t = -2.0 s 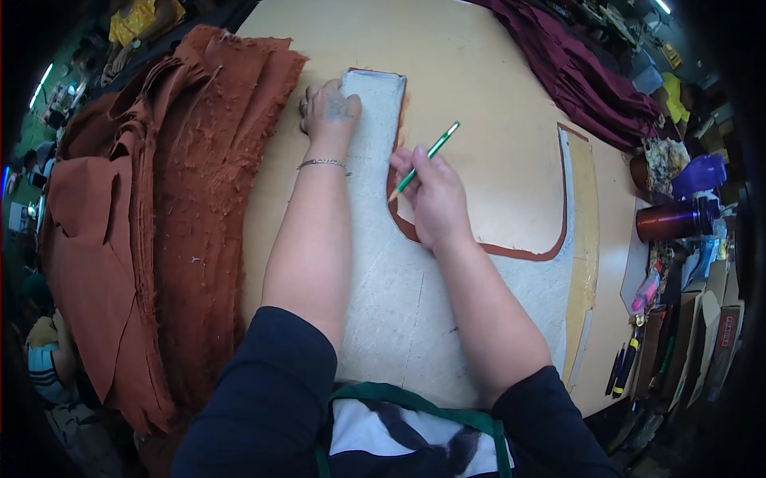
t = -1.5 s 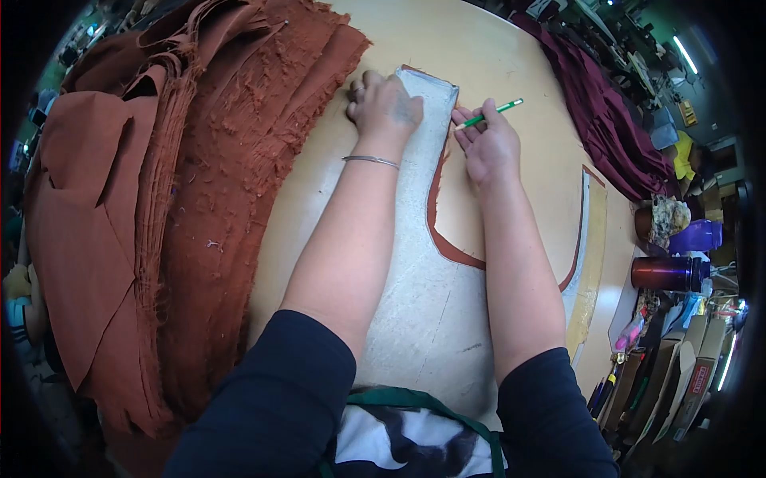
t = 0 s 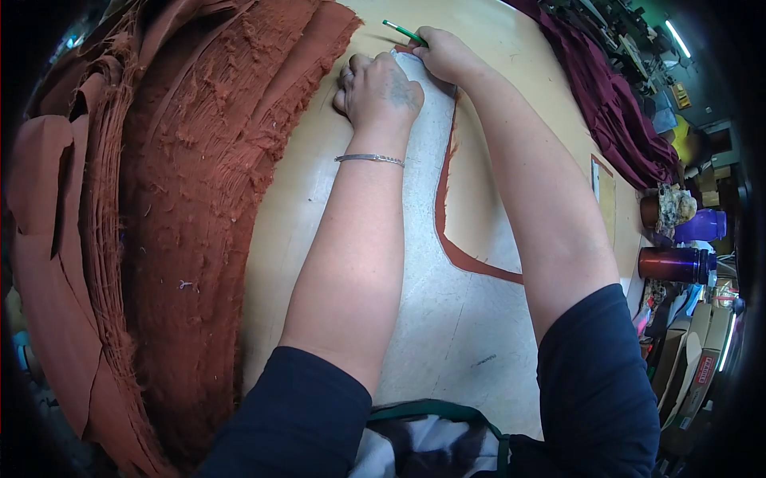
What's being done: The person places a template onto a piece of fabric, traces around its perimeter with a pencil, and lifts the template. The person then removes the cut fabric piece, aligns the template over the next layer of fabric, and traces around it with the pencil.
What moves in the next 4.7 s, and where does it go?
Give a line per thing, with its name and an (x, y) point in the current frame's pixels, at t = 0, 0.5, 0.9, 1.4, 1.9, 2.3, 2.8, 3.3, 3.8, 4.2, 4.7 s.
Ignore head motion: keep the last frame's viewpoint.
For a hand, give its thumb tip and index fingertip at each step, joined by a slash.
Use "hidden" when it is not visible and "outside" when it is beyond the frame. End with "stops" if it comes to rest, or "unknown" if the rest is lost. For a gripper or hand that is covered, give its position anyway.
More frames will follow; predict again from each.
green pencil: (409, 35) (439, 11) (432, 25) (436, 28) (428, 28) (449, 32) (426, 26) (417, 23) (445, 28) (440, 33) (445, 27)
left hand: (404, 87)/(389, 69) (423, 91)/(408, 64) (435, 99)/(410, 63) (428, 100)/(411, 66) (429, 99)/(412, 67) stops
right hand: (416, 49)/(415, 47) (422, 20)/(423, 26) (416, 21)/(416, 28) (425, 27)/(425, 31) (420, 23)/(423, 33) (435, 28)/(437, 37) (419, 24)/(422, 30) (406, 23)/(412, 33) (434, 25)/(435, 38) (433, 26)/(435, 33) (441, 16)/(437, 25)

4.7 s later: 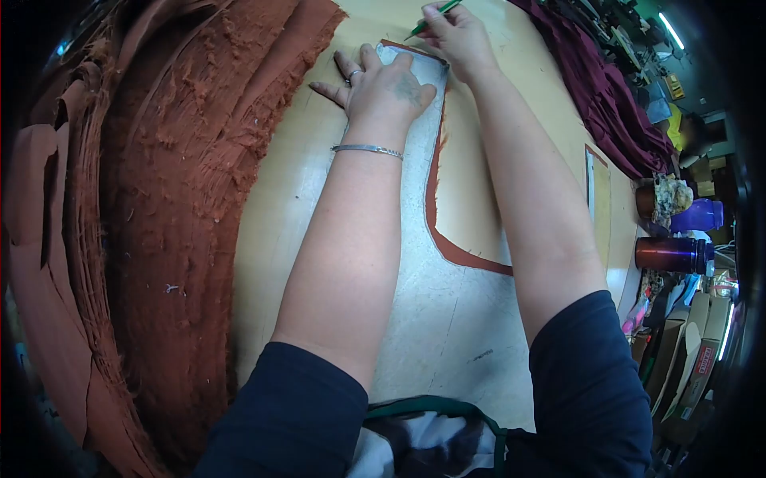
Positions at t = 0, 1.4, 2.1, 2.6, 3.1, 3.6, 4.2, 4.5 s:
green pencil: (433, 18) (501, 165) (505, 163) (497, 159) (288, 294) (302, 291) (306, 341) (302, 327)
left hand: (423, 91)/(403, 58) (431, 78)/(420, 62) (414, 185)/(421, 168) (413, 262)/(424, 228) (413, 324)/(399, 268) (413, 315)/(399, 264) (421, 306)/(405, 257) (416, 299)/(397, 249)
right hand: (429, 7)/(425, 16) (502, 152)/(486, 156) (517, 148)/(499, 154) (502, 143)/(487, 149) (273, 317)/(292, 299) (281, 311)/(295, 288) (297, 338)/(303, 314) (302, 337)/(312, 322)

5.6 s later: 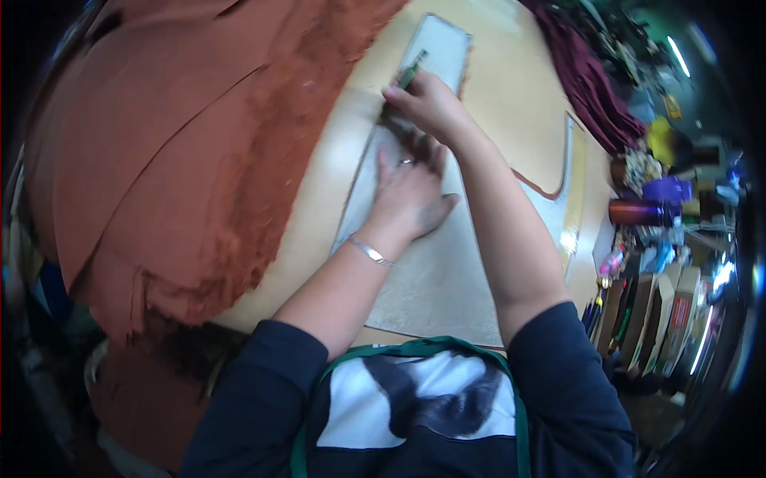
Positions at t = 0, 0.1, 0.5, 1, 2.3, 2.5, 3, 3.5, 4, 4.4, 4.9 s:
green pencil: (406, 79) (427, 55) (503, 99) (510, 58) (500, 36) (497, 45) (491, 88) (492, 86) (483, 124) (493, 55) (487, 71)
left hand: (448, 192)/(437, 144) (453, 194)/(440, 144) (455, 149)/(448, 114) (455, 38)/(439, 22) unknown
right hand: (383, 91)/(390, 84) (410, 57)/(420, 58) (502, 88)/(493, 92) (509, 49)/(502, 50) (496, 28)/(490, 34) (492, 36)/(487, 41) (479, 82)/(476, 87) (479, 88)/(479, 88) (470, 121)/(477, 116) (480, 57)/(482, 55) (476, 75)/(476, 74)

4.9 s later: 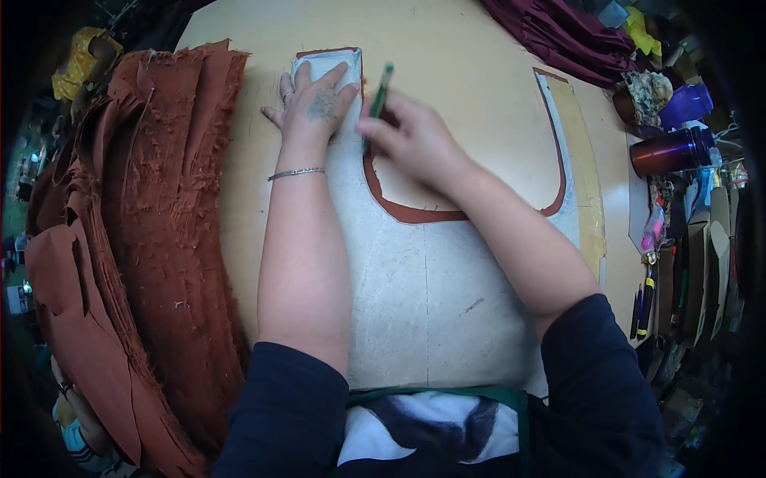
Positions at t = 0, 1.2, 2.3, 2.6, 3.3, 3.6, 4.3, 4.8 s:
green pencil: (377, 105) (383, 128) (424, 191) (420, 182) (543, 196) (379, 165) (589, 186) (582, 127)
left hand: (351, 88)/(337, 66) (397, 235)/(346, 163) (404, 243)/(347, 163) (404, 242)/(349, 164) unknown
right hand: (361, 125)/(366, 119) (371, 144)/(378, 137) (417, 214)/(422, 201) (408, 197)/(413, 194) (532, 210)/(537, 207) (379, 194)/(387, 182) (575, 195)/(576, 192) (567, 141)/(571, 139)

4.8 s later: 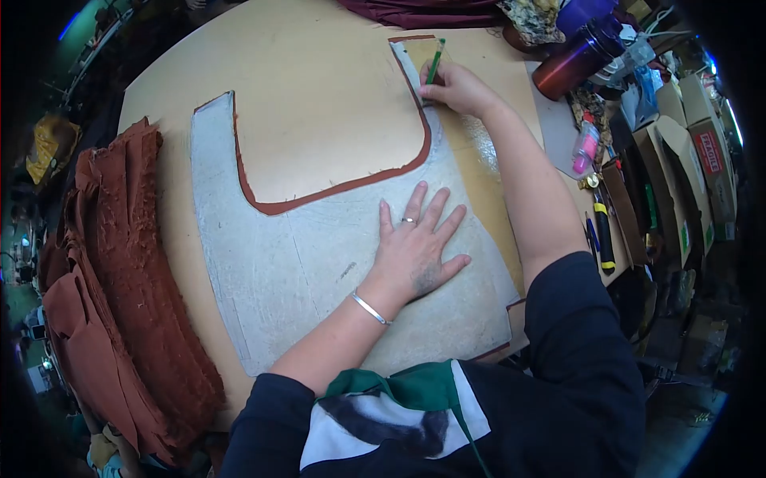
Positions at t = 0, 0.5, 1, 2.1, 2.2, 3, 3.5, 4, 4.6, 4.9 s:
green pencil: (432, 72) (449, 118) (423, 147) (334, 174) (362, 146) (433, 143) (432, 144) (431, 144) (396, 154) (334, 161)
left hand: (464, 257)/(459, 208) (463, 258)/(459, 208) (464, 256)/(460, 207) (465, 255)/(454, 204) (463, 257)/(454, 211) (334, 192)/(333, 187) (329, 172)/(325, 178) (281, 155)/(290, 158) (386, 253)/(379, 212) (385, 253)/(372, 218)
right hand: (419, 92)/(425, 88) (432, 133)/(438, 131) (408, 164)/(416, 158) (349, 185)/(355, 170) (361, 171)/(369, 160) (400, 149)/(414, 150) (400, 149)/(412, 151) (398, 151)/(410, 152) (369, 165)/(378, 162) (313, 177)/(323, 177)

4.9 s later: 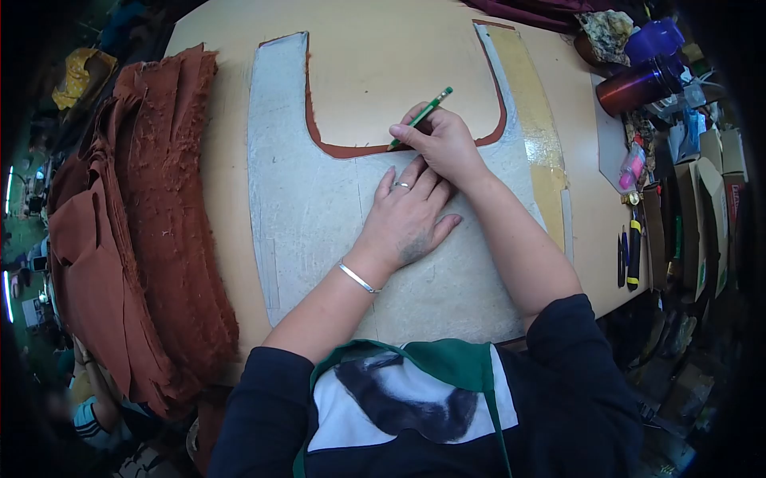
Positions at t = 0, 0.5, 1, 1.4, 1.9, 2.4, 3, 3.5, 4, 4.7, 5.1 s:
green pencil: (420, 117) (511, 117) (364, 118) (426, 106) (351, 108) (524, 97) (508, 32) (519, 94) (498, 10) (510, 33) (531, 91)
left hand: (454, 218)/(448, 181) (452, 217)/(450, 175) (456, 223)/(446, 178) (454, 223)/(444, 175) (453, 223)/(445, 176) (457, 226)/(450, 176) (471, 216)/(461, 172) (528, 210)/(531, 167) (527, 209)/(531, 165) unknown
right hand: (396, 128)/(404, 130) (488, 121)/(494, 126) (357, 138)/(375, 127) (404, 128)/(414, 126) (350, 136)/(366, 125) (504, 108)/(505, 106) (492, 39)/(493, 40) (502, 101)/(505, 104) (481, 17)/(485, 18) (493, 38)/(496, 39) (513, 99)/(516, 100)

